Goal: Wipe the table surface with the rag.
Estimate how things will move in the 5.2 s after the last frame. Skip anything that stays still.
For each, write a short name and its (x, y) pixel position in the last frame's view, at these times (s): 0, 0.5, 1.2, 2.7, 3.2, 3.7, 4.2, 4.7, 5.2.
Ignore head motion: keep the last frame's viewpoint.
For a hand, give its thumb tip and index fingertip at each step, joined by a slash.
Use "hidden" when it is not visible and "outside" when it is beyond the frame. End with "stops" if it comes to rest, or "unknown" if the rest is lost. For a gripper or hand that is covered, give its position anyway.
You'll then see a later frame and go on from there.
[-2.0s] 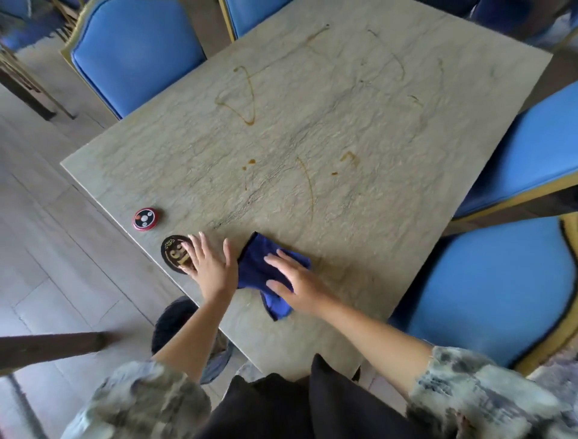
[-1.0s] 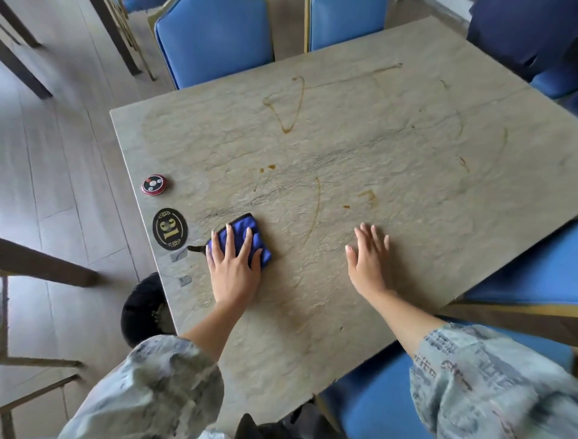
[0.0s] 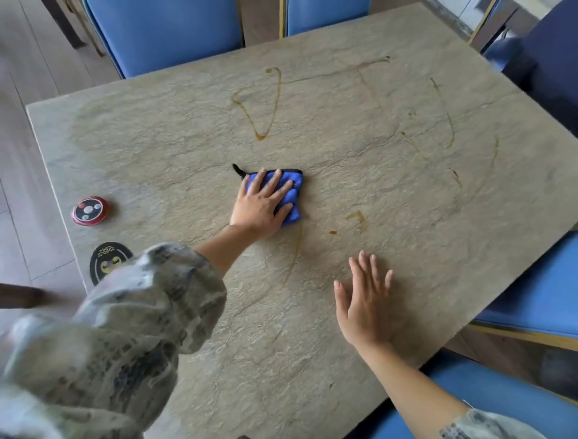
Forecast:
blue rag with black trim: (274, 196) (252, 212) (239, 244) (346, 369) (281, 419) (369, 301) (369, 296) (324, 260) (331, 212)
left hand: (289, 204)/(289, 182) (268, 221)/(265, 201) (257, 250)/(247, 230) (368, 377)/(355, 347) (308, 415)/(282, 384) (391, 300)/(368, 282) (388, 294)/(366, 276) (346, 257)/(321, 245) (353, 213)/(336, 197)
right hand: (339, 280)/(353, 259) (346, 280)/(360, 261) (348, 281)/(362, 261) (388, 306)/(373, 283) (388, 303)/(374, 285) (425, 252)/(408, 236) (421, 248)/(406, 232) (394, 227)/(383, 211) (374, 178)/(359, 169)

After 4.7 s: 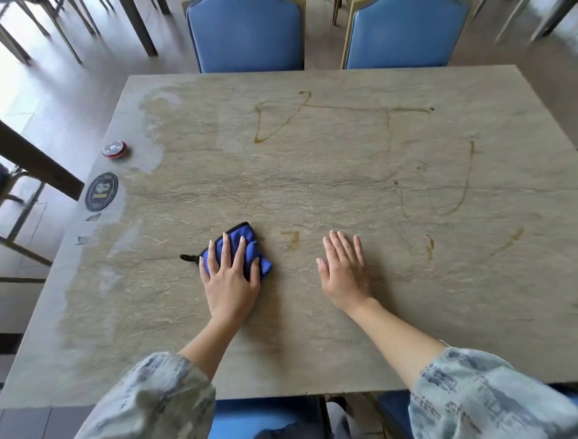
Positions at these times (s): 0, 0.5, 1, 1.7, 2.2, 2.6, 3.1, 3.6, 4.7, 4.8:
blue rag with black trim: (235, 254) (272, 221) (268, 195) (281, 209) (287, 224) (323, 266) (374, 301) (352, 228) (373, 211) (346, 200)
left hand: (254, 262)/(243, 243) (290, 230)/(285, 211) (279, 202)/(281, 186) (297, 220)/(295, 202) (307, 236)/(302, 218) (332, 279)/(331, 260) (389, 318)/(382, 292) (371, 237)/(358, 219) (390, 220)/(377, 204) (362, 208)/(350, 192)
right hand: (320, 261)/(327, 244) (332, 209)/(327, 198) (332, 209)/(328, 197) (326, 213)/(330, 194) (426, 276)/(433, 264) (447, 303)/(471, 304) (480, 298)/(498, 288) (540, 276)/(558, 265) (515, 274)/(536, 267) (508, 268)/(533, 262)

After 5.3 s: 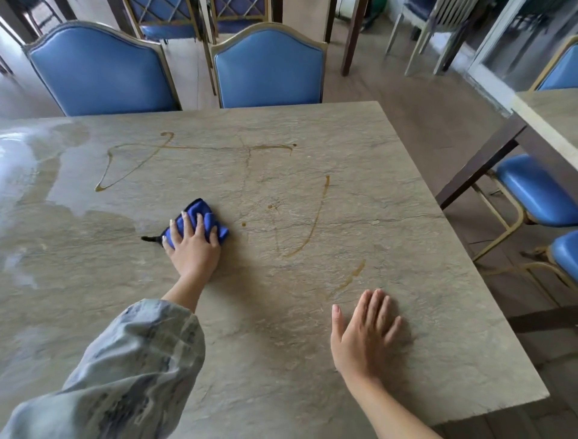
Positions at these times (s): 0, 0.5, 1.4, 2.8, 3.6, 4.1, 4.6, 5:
blue rag with black trim: (194, 227) (307, 264) (269, 207) (303, 328) (128, 369) outside outside (225, 426)
left hand: (213, 230)/(200, 217) (325, 273)/(318, 252) (287, 213)/(279, 198) (329, 344)/(320, 312) (153, 383)/(149, 349) outside/(27, 404) outside/(103, 430) outside/(252, 410)
right hand: (338, 308)/(370, 298) (344, 308)/(371, 298) (352, 305)/(377, 289) (384, 342)/(384, 313) (317, 343)/(357, 328) (195, 383)/(229, 332) (277, 356)/(312, 321) (341, 341)/(367, 312)

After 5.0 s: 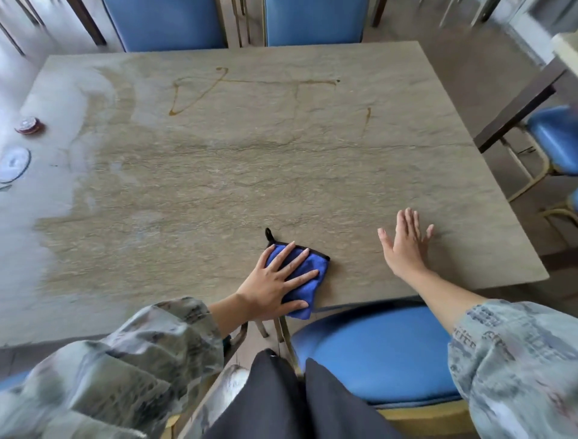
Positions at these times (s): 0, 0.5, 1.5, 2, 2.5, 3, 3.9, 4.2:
blue rag with black trim: (295, 277) (405, 268) (442, 239) (489, 254) (478, 221) (478, 224) (424, 194) (466, 208)
left hand: (306, 302)/(315, 269) (420, 287)/(422, 257) (467, 255)/(452, 228) (513, 268)/(498, 241) (508, 217)/(469, 209) (454, 252)/(427, 237) (446, 243)/(420, 238) (468, 259)/(437, 255)
right hand: (382, 229)/(403, 212) (473, 244)/(474, 224) (499, 232)/(492, 213) (506, 204)/(487, 194) (505, 198)/(482, 186) (470, 240)/(449, 208) (426, 202)/(404, 194) (476, 218)/(450, 216)

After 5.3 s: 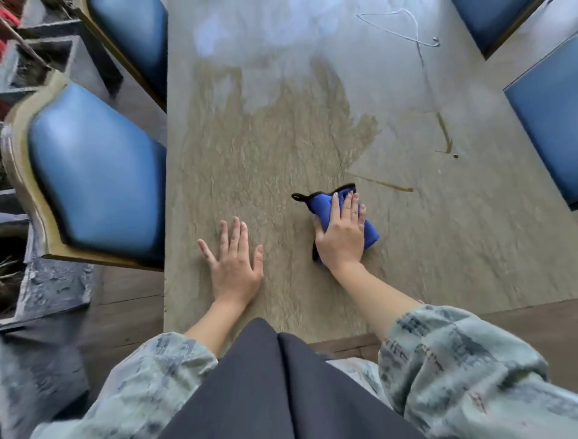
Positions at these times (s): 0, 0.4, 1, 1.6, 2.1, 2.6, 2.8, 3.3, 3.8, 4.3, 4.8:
blue rag with black trim: (341, 223) (362, 198) (446, 203) (387, 253) (493, 252) (417, 289) (483, 264) (562, 247) (534, 216) (469, 198) (493, 162)
left hand: (258, 247)/(239, 224) (266, 249)/(255, 229) (346, 245)/(320, 230) (340, 244)/(327, 229) (358, 283)/(349, 284) (360, 301)/(350, 279) (401, 284)/(390, 267) (481, 260)/(462, 248) (476, 256)/(456, 244) (471, 257)/(453, 245) (514, 272)/(491, 253)
right hand: (317, 218)/(335, 199) (346, 200)/(349, 177) (433, 205)/(428, 183) (380, 262)/(369, 235) (476, 249)/(484, 234) (408, 299)/(394, 271) (472, 272)/(462, 245) (553, 258)/(533, 233) (524, 221)/(510, 198) (464, 209)/(447, 189) (495, 176)/(474, 164)

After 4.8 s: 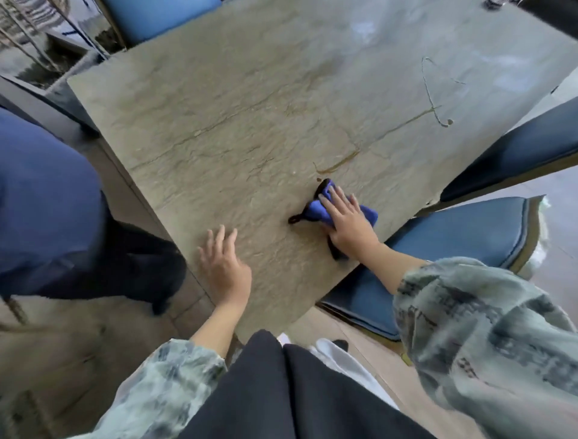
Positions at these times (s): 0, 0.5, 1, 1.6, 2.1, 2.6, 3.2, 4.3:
blue rag with black trim: (339, 215) (275, 245) (290, 227) (357, 229) (289, 162) (360, 164) (267, 124) (339, 76)
left hand: (227, 262)/(231, 231) (233, 245)/(215, 237) (315, 229)/(296, 207) (387, 234)/(381, 217) (306, 154)/(277, 140) (385, 159)/(363, 143) (280, 108)/(263, 107) (357, 65)/(343, 58)
right hand: (328, 226)/(322, 196) (284, 217)/(283, 200) (391, 168)/(392, 154) (398, 147)/(390, 133) (363, 110)/(358, 90) (363, 103)/(353, 97) (352, 89)/(345, 69) (394, 58)/(389, 45)

